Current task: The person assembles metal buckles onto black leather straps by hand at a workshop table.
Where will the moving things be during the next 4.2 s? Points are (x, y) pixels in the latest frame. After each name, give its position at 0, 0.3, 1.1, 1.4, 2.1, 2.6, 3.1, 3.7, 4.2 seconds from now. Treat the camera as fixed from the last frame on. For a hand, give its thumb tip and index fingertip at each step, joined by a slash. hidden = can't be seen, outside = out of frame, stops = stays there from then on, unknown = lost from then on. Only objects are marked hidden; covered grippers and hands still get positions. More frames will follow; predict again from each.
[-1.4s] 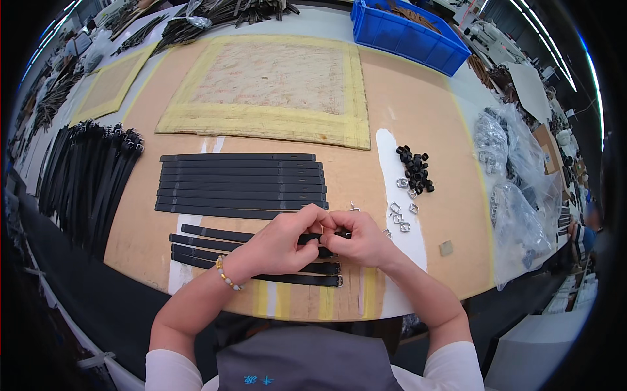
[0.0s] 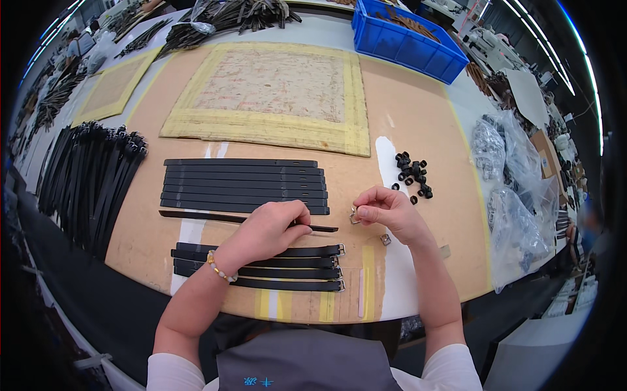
black leather strap: (238, 219) (236, 221) (235, 228) (234, 230) (235, 231) (236, 238) (237, 239) (238, 233) (236, 231)
silver metal buckle: (355, 215) (354, 215) (354, 214) (345, 216) (341, 213) (322, 226) (324, 233) (332, 227) (335, 224)
small black keeper loop: hidden (334, 217) (298, 223) (296, 222) hidden hidden (313, 235) (317, 228) hidden
left hand: (306, 232)/(301, 223) (314, 224)/(312, 212) (315, 230)/(307, 218) (313, 229)/(305, 216) (315, 226)/(308, 214) (319, 237)/(317, 225) (318, 244)/(316, 229) (321, 236)/(318, 219) (323, 234)/(322, 217)
right hand: (360, 209)/(356, 203) (339, 216)/(335, 212) (351, 218)/(359, 210) (342, 221)/(344, 216) (347, 207)/(341, 201) (329, 230)/(326, 222) (326, 235)/(328, 230) (329, 227)/(334, 216) (358, 216)/(341, 210)

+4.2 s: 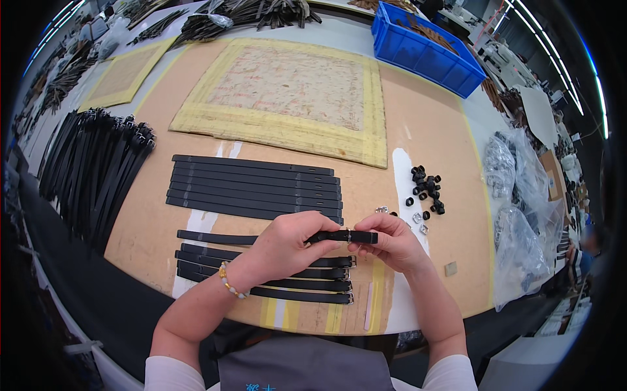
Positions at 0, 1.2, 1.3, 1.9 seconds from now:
silver metal buckle: (349, 237) (359, 245) stops
left hand: (336, 246)/(337, 229) (334, 259)/(331, 243) stops
right hand: (372, 230)/(355, 223) (343, 249)/(342, 250) stops

